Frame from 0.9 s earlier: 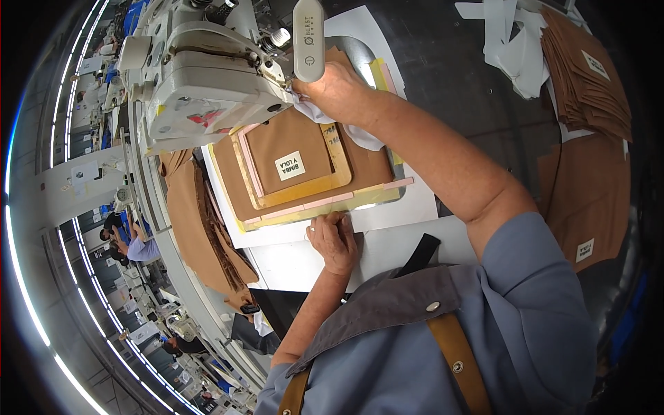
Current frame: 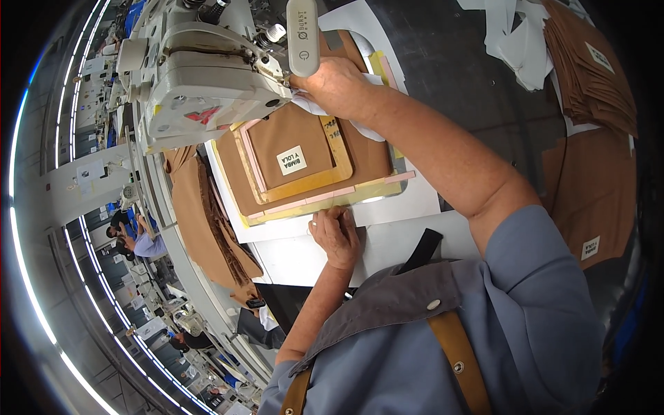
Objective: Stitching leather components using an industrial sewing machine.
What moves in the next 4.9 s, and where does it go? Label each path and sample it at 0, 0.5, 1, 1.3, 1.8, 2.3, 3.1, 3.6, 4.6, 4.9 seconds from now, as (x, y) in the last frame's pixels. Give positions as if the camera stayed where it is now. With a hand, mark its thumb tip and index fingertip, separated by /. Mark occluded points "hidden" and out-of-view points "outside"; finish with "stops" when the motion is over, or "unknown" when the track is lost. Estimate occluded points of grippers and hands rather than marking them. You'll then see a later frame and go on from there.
white cloth rag: (334, 115) (332, 114) (343, 97) (315, 103) (305, 103) (309, 97) (313, 102) (300, 103) (298, 103) (292, 105)
right hand: (302, 92)/(298, 84) (298, 98)/(291, 86) (293, 75)/(288, 67) (277, 80)/(276, 71) (280, 73)/(287, 62) (287, 73)/(294, 66) (287, 74)/(290, 68) (275, 76)/(280, 73) (283, 76)/(287, 69) (274, 76)/(282, 69)

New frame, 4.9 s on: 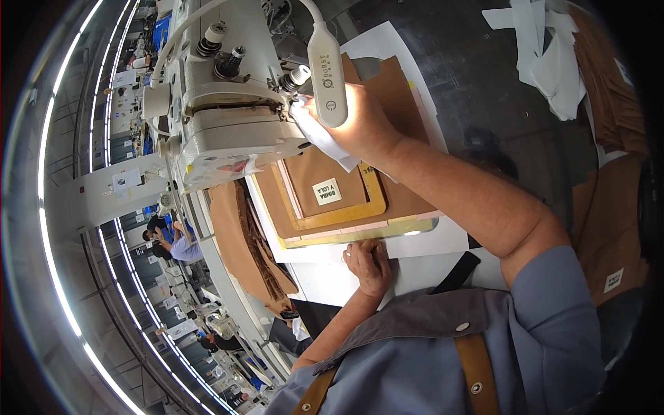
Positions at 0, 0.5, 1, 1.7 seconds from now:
white cloth rag: (325, 141) (340, 147) (361, 147) (360, 151)
right hand: (305, 113)/(312, 104) (321, 113)/(324, 111) (330, 110)/(331, 108) (322, 124)/(326, 122)

